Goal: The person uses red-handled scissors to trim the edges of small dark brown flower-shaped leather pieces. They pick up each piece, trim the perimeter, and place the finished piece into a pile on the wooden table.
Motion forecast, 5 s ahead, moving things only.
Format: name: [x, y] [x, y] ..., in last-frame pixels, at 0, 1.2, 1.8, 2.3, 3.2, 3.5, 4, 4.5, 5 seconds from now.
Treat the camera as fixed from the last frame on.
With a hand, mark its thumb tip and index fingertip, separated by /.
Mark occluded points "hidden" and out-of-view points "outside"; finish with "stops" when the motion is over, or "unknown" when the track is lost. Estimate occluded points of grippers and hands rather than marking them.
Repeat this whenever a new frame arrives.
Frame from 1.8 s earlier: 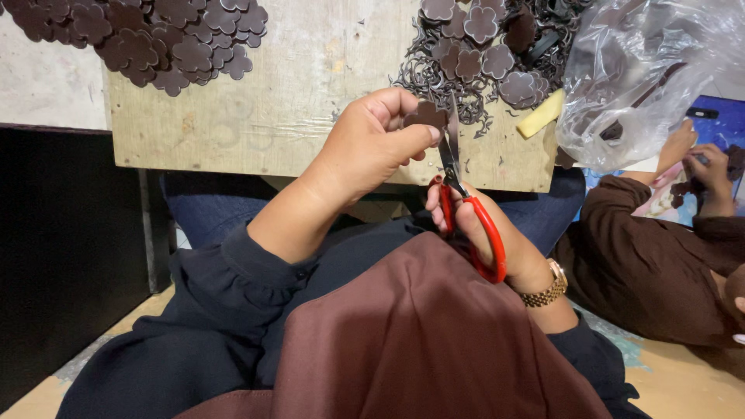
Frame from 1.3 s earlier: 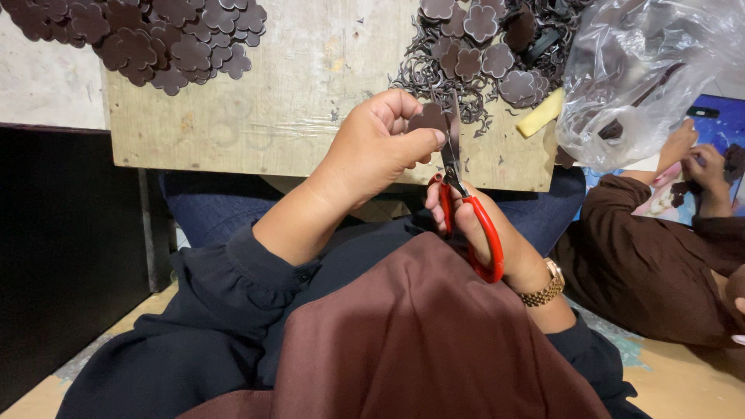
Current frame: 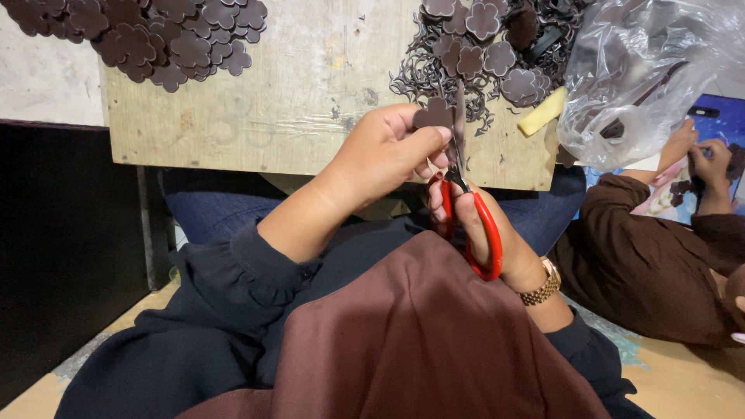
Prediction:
left hand: [444, 133]/[449, 137] [441, 125]/[445, 138] [435, 123]/[440, 139] [438, 121]/[444, 138] [444, 128]/[445, 141] [439, 132]/[443, 149] [446, 134]/[444, 154] [446, 128]/[449, 144] [439, 135]/[432, 153]
right hand: [462, 196]/[432, 208] [468, 192]/[437, 212] [469, 198]/[444, 213] [467, 200]/[448, 217] [467, 200]/[437, 212] [468, 204]/[433, 212] [471, 203]/[436, 207] [470, 200]/[443, 209] [469, 208]/[436, 212]

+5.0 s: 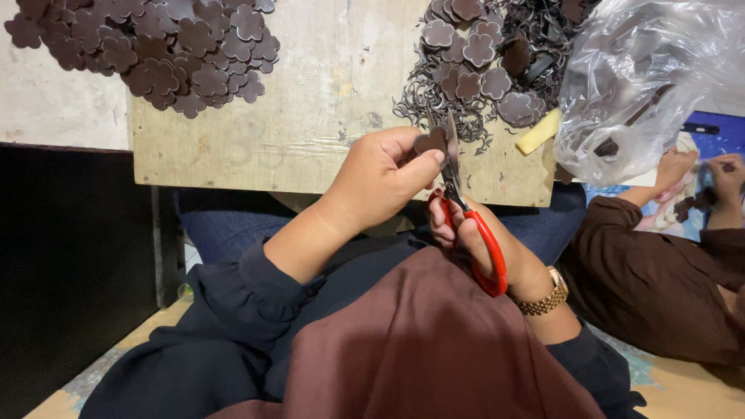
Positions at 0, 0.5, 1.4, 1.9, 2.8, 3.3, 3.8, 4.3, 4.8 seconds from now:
red-handled scissors: [454, 194] [452, 194] [455, 197] [453, 199] [453, 197] [453, 191] [464, 176] [546, 140] [556, 138]
brown leather flower piece: [432, 143] [432, 146] [436, 149] [435, 169] [437, 171] [439, 161] [428, 144] [313, 101] hidden
left hand: [438, 156]/[432, 173] [437, 161]/[430, 180] [438, 160]/[437, 180] [433, 167]/[431, 179] [430, 160]/[433, 177] [432, 152]/[440, 165] [416, 149]/[426, 144] [301, 102]/[302, 90] [326, 121]/[259, 63]
right hand: [466, 222]/[437, 227] [464, 230]/[427, 223] [478, 231]/[425, 219] [466, 230]/[421, 221] [465, 221]/[437, 231] [462, 208]/[441, 224] [470, 192]/[442, 205] [549, 140]/[509, 156] [543, 140]/[516, 153]

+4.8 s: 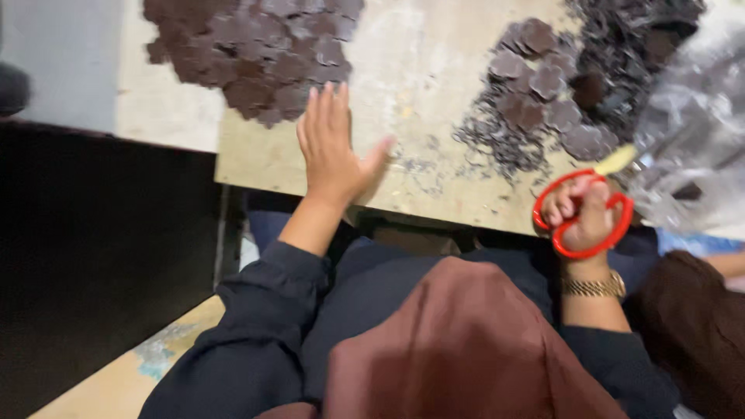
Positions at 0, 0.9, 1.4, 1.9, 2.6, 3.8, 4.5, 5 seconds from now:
red-handled scissors: [623, 177] [652, 167] [643, 167] [642, 169] [652, 171] [556, 187] [510, 205] [509, 206]
brown leather flower piece: [548, 81] [548, 81] [448, 141] [448, 141] [447, 132] [477, 131] [497, 141] [496, 142]
left hand: [388, 141]/[336, 87] [574, 79]/[578, 52] [449, 138]/[453, 128] [459, 148]/[457, 120] [457, 133]/[459, 111] [474, 140]/[477, 106] [488, 153]/[470, 153] [489, 154]/[474, 155]
right hand: [608, 178]/[577, 189] [619, 167]/[597, 178] [612, 168]/[596, 180] [606, 167]/[591, 181] [612, 170]/[598, 188] [514, 218]/[513, 209] [507, 242]/[471, 214] [517, 240]/[472, 218]

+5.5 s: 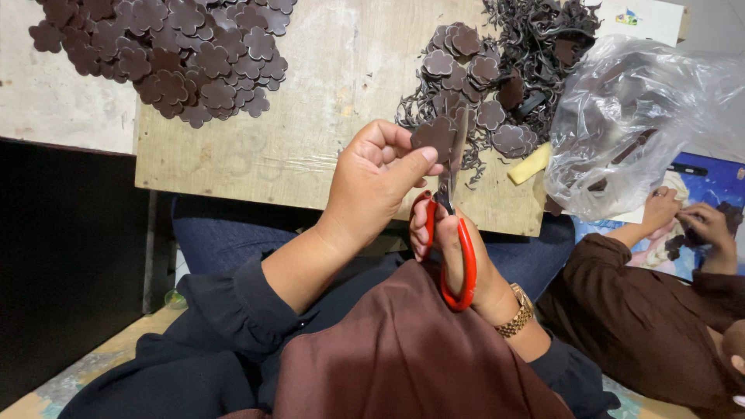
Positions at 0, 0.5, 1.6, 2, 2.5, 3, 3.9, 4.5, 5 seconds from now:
red-handled scissors: [443, 198] [441, 199] [439, 201] [436, 201] [429, 202] [418, 201] stops
brown leather flower piece: [434, 139] [431, 139] [427, 144] [422, 143] [416, 146] [402, 155] [407, 161] [404, 159] [404, 155]
left hand: [427, 153]/[414, 145] [426, 156]/[413, 133] [425, 157]/[410, 137] [422, 155]/[410, 137] [415, 156]/[407, 139] [409, 164]/[405, 155] [409, 167]/[403, 161] [401, 165]/[398, 166] [405, 158]/[403, 158]
right hand: [450, 218]/[419, 228] [448, 219]/[418, 227] [446, 225]/[419, 230] [441, 226]/[416, 231] [434, 225]/[413, 231] [424, 230]/[396, 228] [427, 225]/[398, 227] [435, 243]/[389, 219] [428, 223]/[404, 227]

